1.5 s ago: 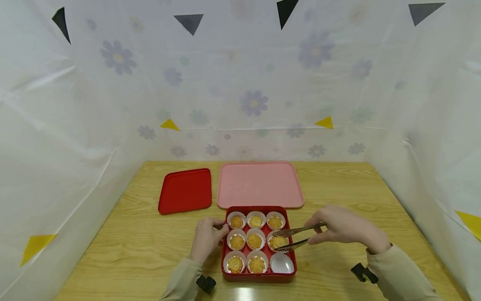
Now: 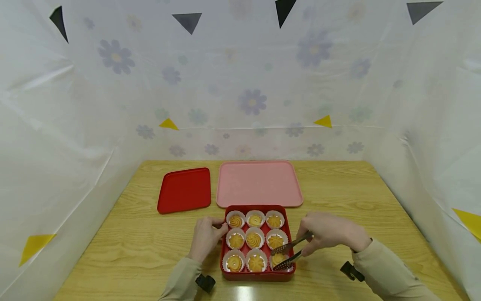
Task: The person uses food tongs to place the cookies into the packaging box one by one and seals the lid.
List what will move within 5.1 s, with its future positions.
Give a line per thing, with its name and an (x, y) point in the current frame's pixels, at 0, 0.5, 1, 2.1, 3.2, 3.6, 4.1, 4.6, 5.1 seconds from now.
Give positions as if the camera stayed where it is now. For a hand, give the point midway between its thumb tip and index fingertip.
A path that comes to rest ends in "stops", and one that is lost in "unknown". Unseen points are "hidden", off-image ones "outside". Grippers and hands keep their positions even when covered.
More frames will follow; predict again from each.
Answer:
metal food tongs: (292, 249) (292, 249) (291, 248) (306, 198) (318, 203) stops
right hand: (301, 254) (302, 254) (301, 252) (312, 204) (323, 209) (323, 211) stops

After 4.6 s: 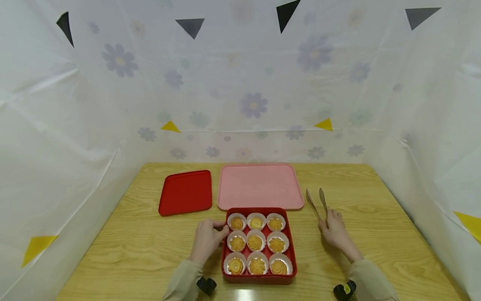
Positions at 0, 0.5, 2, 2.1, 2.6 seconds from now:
red square box lid: (186, 192) (186, 192) (185, 187) (184, 183) (207, 171)
left hand: (230, 226) (231, 225) (158, 196) (158, 193) (183, 182)
right hand: (323, 220) (324, 217) (304, 205) (305, 205) (299, 202)

